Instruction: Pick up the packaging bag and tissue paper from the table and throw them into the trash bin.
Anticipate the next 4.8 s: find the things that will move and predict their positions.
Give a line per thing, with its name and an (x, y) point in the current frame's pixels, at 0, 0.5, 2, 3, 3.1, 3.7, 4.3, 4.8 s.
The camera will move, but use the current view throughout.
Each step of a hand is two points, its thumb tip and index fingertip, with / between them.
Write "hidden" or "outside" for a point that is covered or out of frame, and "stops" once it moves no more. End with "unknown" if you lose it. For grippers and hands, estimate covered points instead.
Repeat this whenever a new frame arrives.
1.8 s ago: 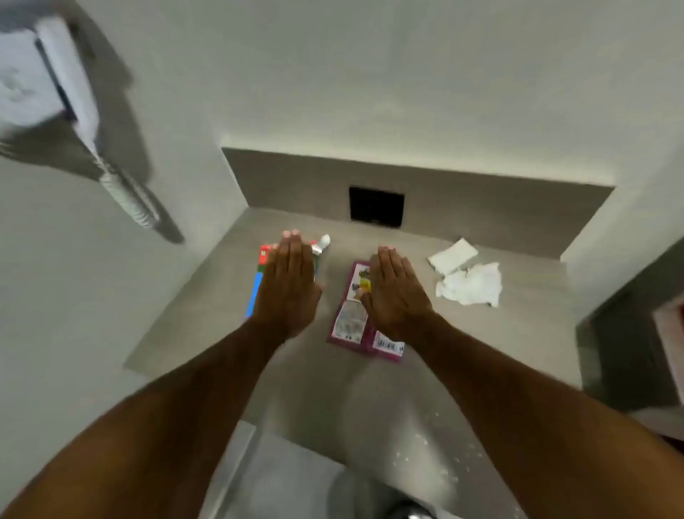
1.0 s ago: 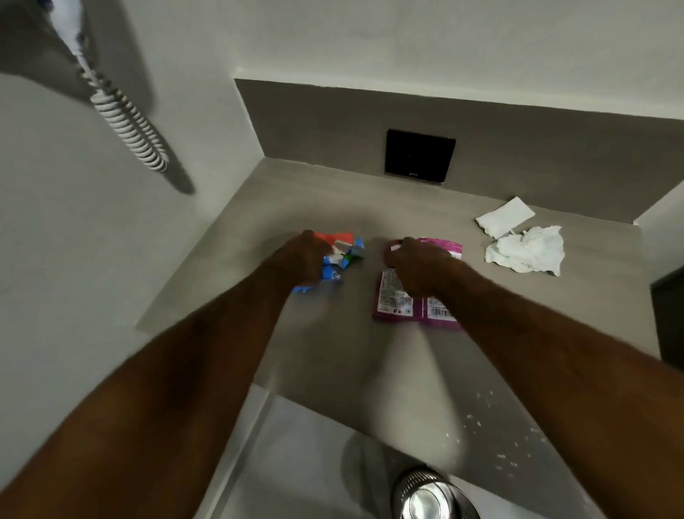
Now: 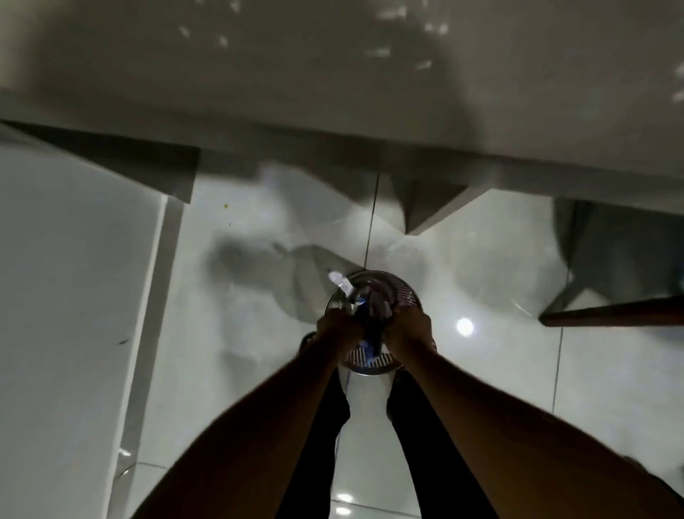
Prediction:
blue and orange snack bag: (359, 314) (370, 304) hidden (382, 339) stops
crumpled white tissue: hidden hidden outside (387, 319) (391, 331) (371, 302) stops
flat white paper piece: outside outside outside (333, 307) (335, 326) (349, 319) stops
left hand: (364, 321)/(352, 319) (353, 303)/(348, 316) unknown
right hand: (385, 314)/(387, 311) (384, 306)/(383, 298) outside (461, 390)/(455, 377) (423, 374)/(413, 376) (388, 341)/(388, 307) outside unknown

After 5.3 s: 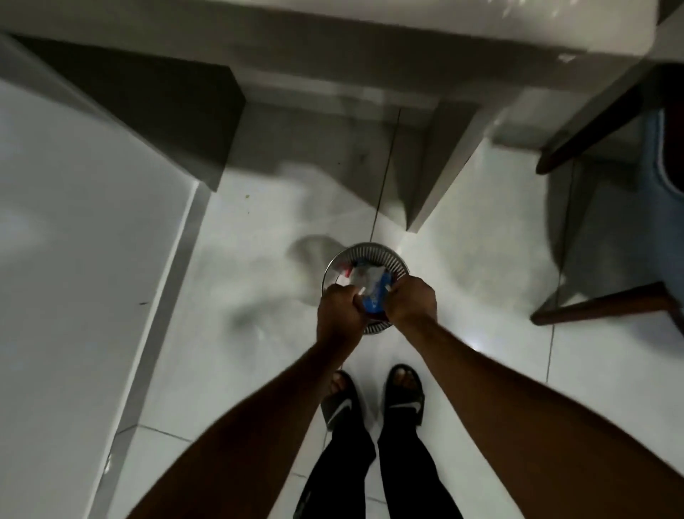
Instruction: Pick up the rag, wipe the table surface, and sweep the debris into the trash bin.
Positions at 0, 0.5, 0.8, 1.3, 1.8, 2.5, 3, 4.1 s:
red rag: outside outside outside outside outside (470, 306) (404, 306) outside
metal mesh trash bin: (366, 286) (366, 286) (366, 286) (366, 286) (366, 286) (366, 286) (367, 288) (374, 158)
left hand: (356, 300)/(356, 304) (314, 96)/outside unknown
right hand: (391, 294)/(391, 290) (429, 120)/(450, 51) unknown

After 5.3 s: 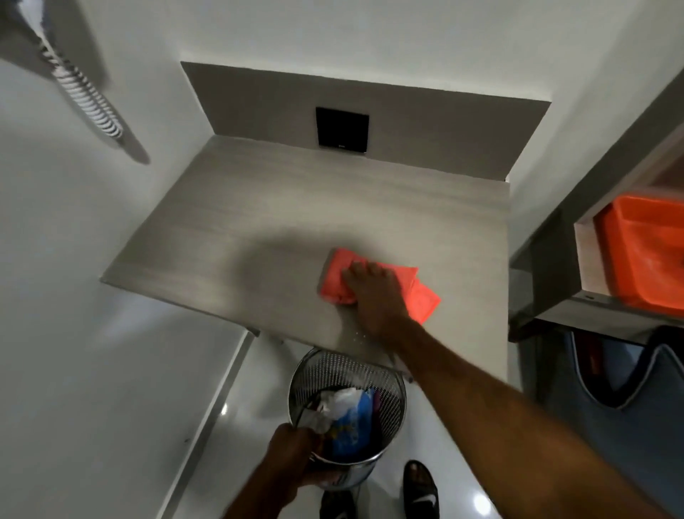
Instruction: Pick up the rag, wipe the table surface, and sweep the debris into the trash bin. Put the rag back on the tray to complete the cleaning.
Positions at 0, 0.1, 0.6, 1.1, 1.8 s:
red rag: (379, 286) (357, 346) (382, 441) (400, 450) (540, 458)
metal mesh trash bin: (347, 412) (340, 423) (361, 437) (380, 439) outside
left hand: (328, 438)/(329, 443) (325, 447)/(327, 448) (346, 453)/(349, 464) (369, 462)/(368, 465) (524, 466)/(531, 453)
right hand: (352, 300)/(347, 275) (337, 375)/(322, 336) (388, 439)/(394, 418) (403, 454)/(415, 431) (469, 492)/(606, 427)

